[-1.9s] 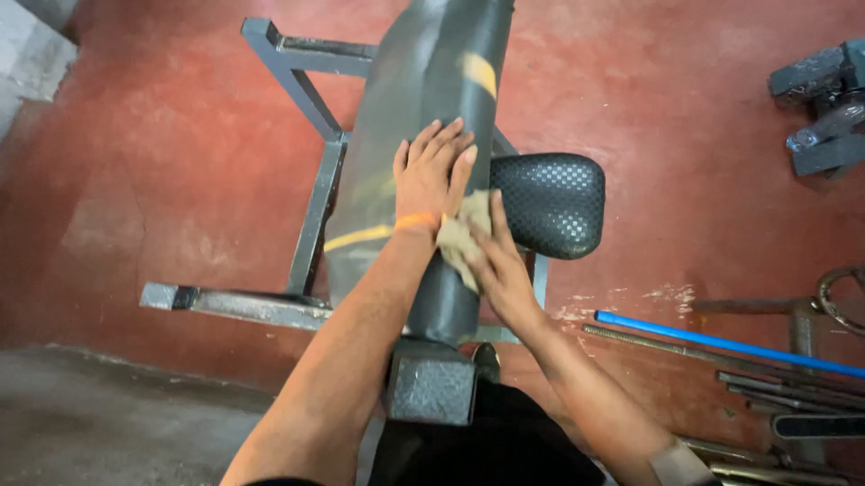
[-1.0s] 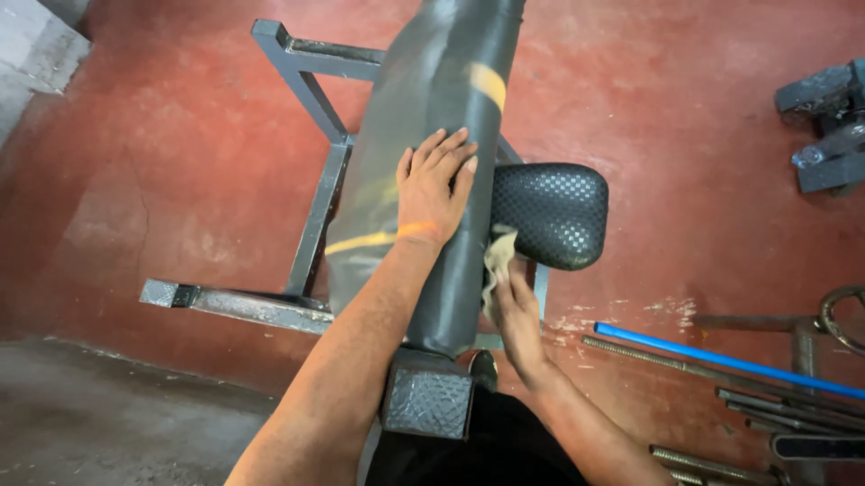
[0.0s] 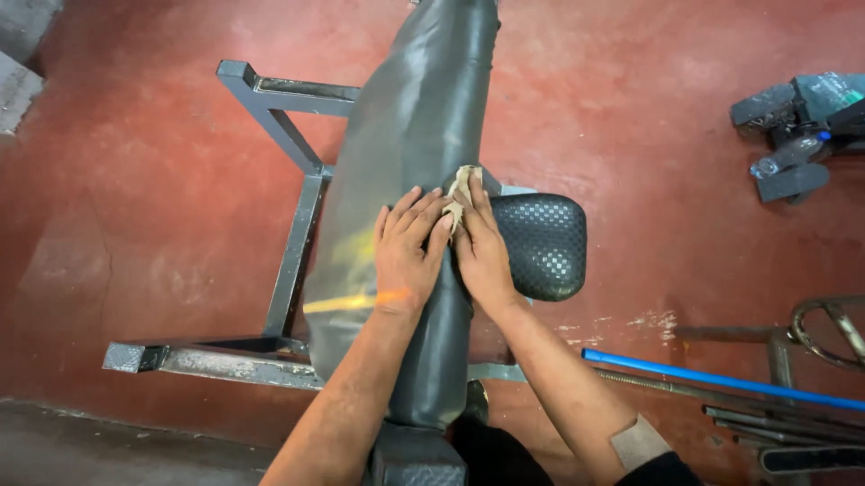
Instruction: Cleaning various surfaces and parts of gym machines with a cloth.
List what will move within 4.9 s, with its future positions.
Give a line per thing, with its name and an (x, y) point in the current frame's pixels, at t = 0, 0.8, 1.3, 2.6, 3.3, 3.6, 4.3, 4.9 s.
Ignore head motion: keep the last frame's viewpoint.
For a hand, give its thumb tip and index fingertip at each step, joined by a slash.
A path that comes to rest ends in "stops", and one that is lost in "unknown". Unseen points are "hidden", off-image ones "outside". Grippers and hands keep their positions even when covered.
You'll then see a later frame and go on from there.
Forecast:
beige cleaning cloth: (462, 193) (449, 123) (446, 157) (467, 223) (471, 238) (464, 239) (452, 281) (461, 316)
left hand: (450, 223)/(449, 201) (444, 206)/(435, 189) (446, 211)/(430, 187) (435, 220)/(415, 196) (428, 221)/(433, 205) (417, 225)/(428, 208) (413, 245)/(420, 229) (455, 233)/(448, 212)
right hand: (460, 223)/(457, 186) (445, 153)/(441, 119) (449, 192)/(439, 155) (452, 271)/(442, 231) (462, 279)/(454, 244) (453, 277)/(444, 241) (452, 322)/(435, 286) (461, 336)/(475, 300)

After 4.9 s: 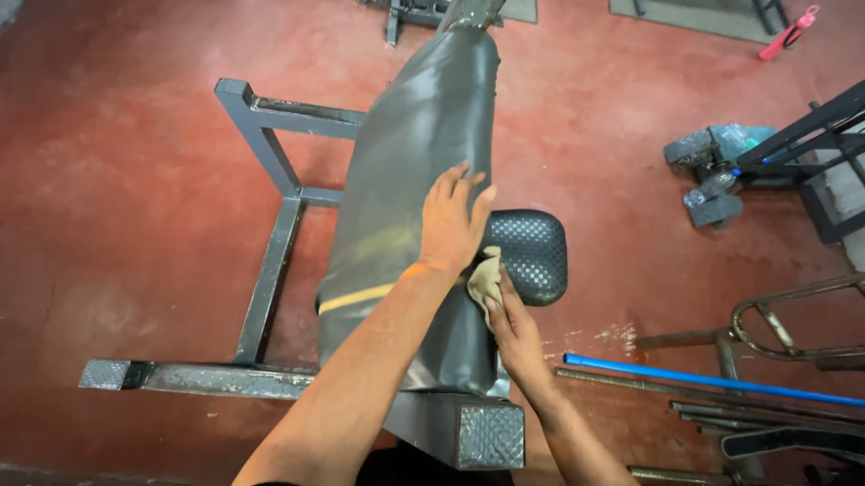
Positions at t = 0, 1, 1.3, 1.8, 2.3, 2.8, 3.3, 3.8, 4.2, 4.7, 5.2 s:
beige cleaning cloth: (487, 282) (488, 254) (478, 177) (496, 179) (470, 203) (452, 192) (432, 275) (407, 304) (394, 342) (406, 317) (424, 267)
left hand: (488, 197)/(478, 180) (488, 201)/(479, 197) (483, 198)/(475, 178) (485, 199)/(480, 171) (438, 213)/(418, 186) (427, 214)/(414, 194) (436, 333)/(401, 281) (434, 349)/(390, 295) (417, 379)/(387, 339) (422, 351)/(407, 308) (432, 285)/(411, 247)
right hand: (490, 300)/(498, 266) (488, 270)/(494, 245) (479, 201)/(479, 171) (465, 214)/(465, 176) (454, 246)/(434, 215) (427, 226)/(421, 190) (418, 329)/(402, 303) (409, 323)/(405, 305) (404, 333)/(387, 310) (427, 300)/(417, 278) (408, 324)/(416, 273)

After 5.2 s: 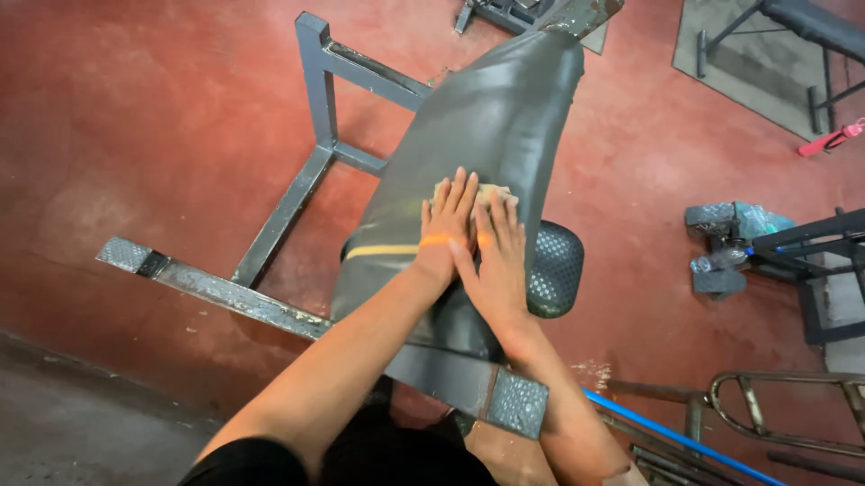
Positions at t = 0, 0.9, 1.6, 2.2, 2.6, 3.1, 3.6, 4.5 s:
beige cleaning cloth: (478, 203) (458, 239) (468, 122) (518, 151) (500, 206) (514, 191) (457, 246) (502, 154)
left hand: (481, 222)/(473, 180) (468, 278)/(457, 228) (474, 160)/(448, 124) (526, 174)/(519, 121) (501, 259)/(514, 211) (522, 221)/(525, 177) (455, 294)/(457, 239) (510, 173)/(494, 125)
right hand: (455, 245)/(482, 199) (481, 247)/(511, 212) (518, 243)/(545, 213) (517, 244)/(543, 211) (504, 246)/(540, 212) (506, 250)/(544, 213) (497, 252)/(526, 214) (508, 245)/(535, 208)

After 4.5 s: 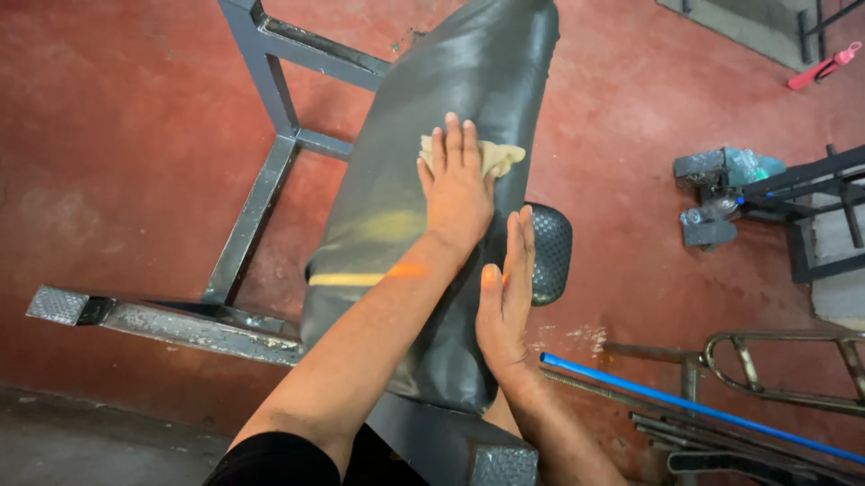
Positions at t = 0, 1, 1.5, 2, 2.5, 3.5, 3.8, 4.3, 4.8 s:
beige cleaning cloth: (476, 157) (464, 249) (482, 228) (465, 226) (478, 239) (488, 214) (483, 186) (496, 196) (507, 179)
left hand: (487, 176)/(463, 126) (475, 302)/(473, 248) (491, 282)/(502, 232) (449, 260)/(420, 215) (484, 280)/(451, 216) (483, 265)/(457, 206) (485, 273)/(471, 215) (520, 280)/(502, 199) (520, 279)/(506, 201)
right hand: (490, 266)/(516, 218) (502, 278)/(527, 224) (481, 283)/(514, 236) (448, 255)/(447, 214) (451, 276)/(446, 234) (475, 248)/(468, 213) (488, 191)/(498, 168) (500, 203)/(495, 184) (522, 173)/(502, 170)

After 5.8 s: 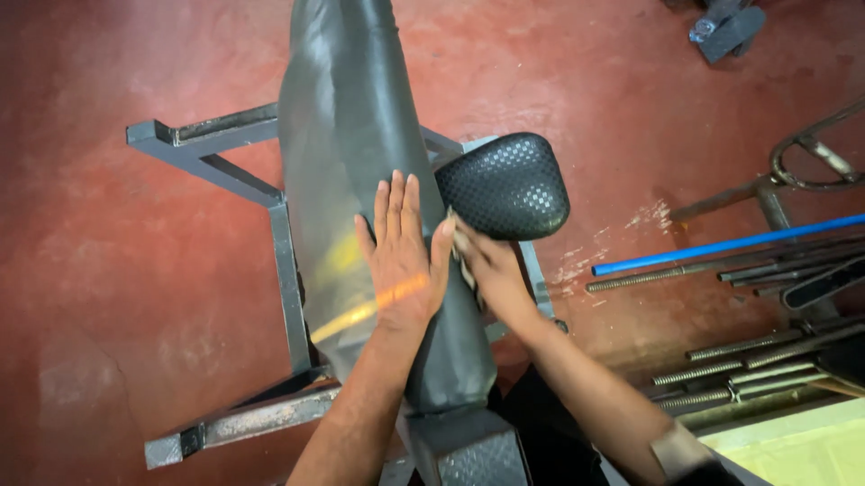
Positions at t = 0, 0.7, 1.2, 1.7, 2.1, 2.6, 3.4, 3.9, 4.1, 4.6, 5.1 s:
beige cleaning cloth: (458, 246) (459, 252) (444, 216) (425, 185) (408, 120) (400, 132) (405, 94) (408, 117) (402, 169) (375, 237) (366, 218)
left hand: (447, 223)/(407, 178) (435, 214)/(413, 178) (418, 224)/(402, 183) (421, 231)/(400, 185) (424, 228)/(398, 179) (423, 230)/(377, 180) (411, 233)/(374, 183) (391, 240)/(353, 190) (368, 251)/(333, 198) (433, 258)/(370, 220) (408, 237)/(376, 201)
right hand: (460, 245)/(452, 223) (459, 266)/(444, 248) (456, 224)/(448, 199) (420, 217)/(414, 177) (400, 141)/(395, 111) (383, 150)/(372, 121) (374, 106)/(366, 83) (376, 130)/(370, 111) (376, 200)/(360, 179) (400, 196)/(386, 170) (385, 229)/(379, 180)

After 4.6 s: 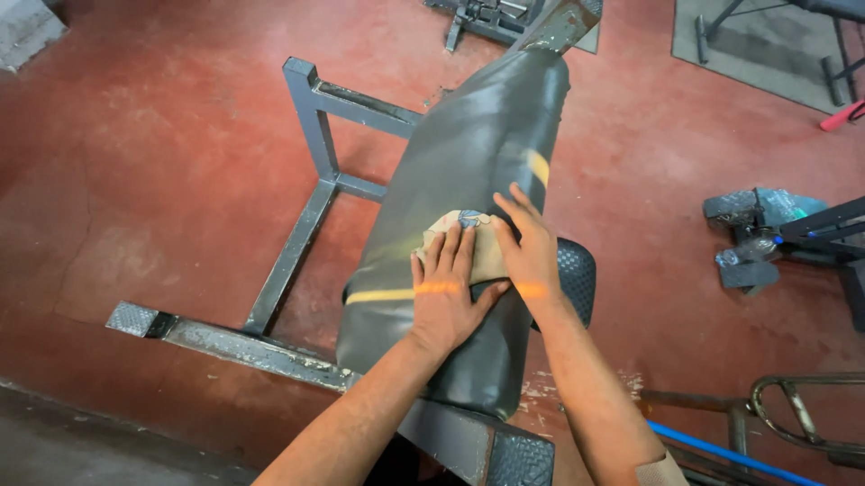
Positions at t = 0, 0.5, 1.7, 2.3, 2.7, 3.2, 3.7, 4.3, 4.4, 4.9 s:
beige cleaning cloth: (462, 243) (451, 223) (408, 237) (382, 221) (378, 209) (382, 214) (383, 194) (370, 178) (407, 168) (444, 156)
left hand: (502, 285)/(466, 228) (475, 256)/(470, 214) (422, 245)/(404, 223) (395, 251)/(390, 208) (389, 241)/(378, 202) (392, 239)/(385, 204) (392, 219)/(390, 184) (383, 190)/(371, 166) (422, 188)/(418, 157) (455, 180)/(456, 147)
right hand: (497, 222)/(498, 196) (472, 241)/(490, 201) (476, 261)/(496, 220) (439, 248)/(459, 205) (410, 220)/(441, 186) (413, 214)/(439, 180) (405, 219)/(423, 193) (397, 213)/(429, 183) (399, 219)/(429, 186) (405, 216)/(437, 184)

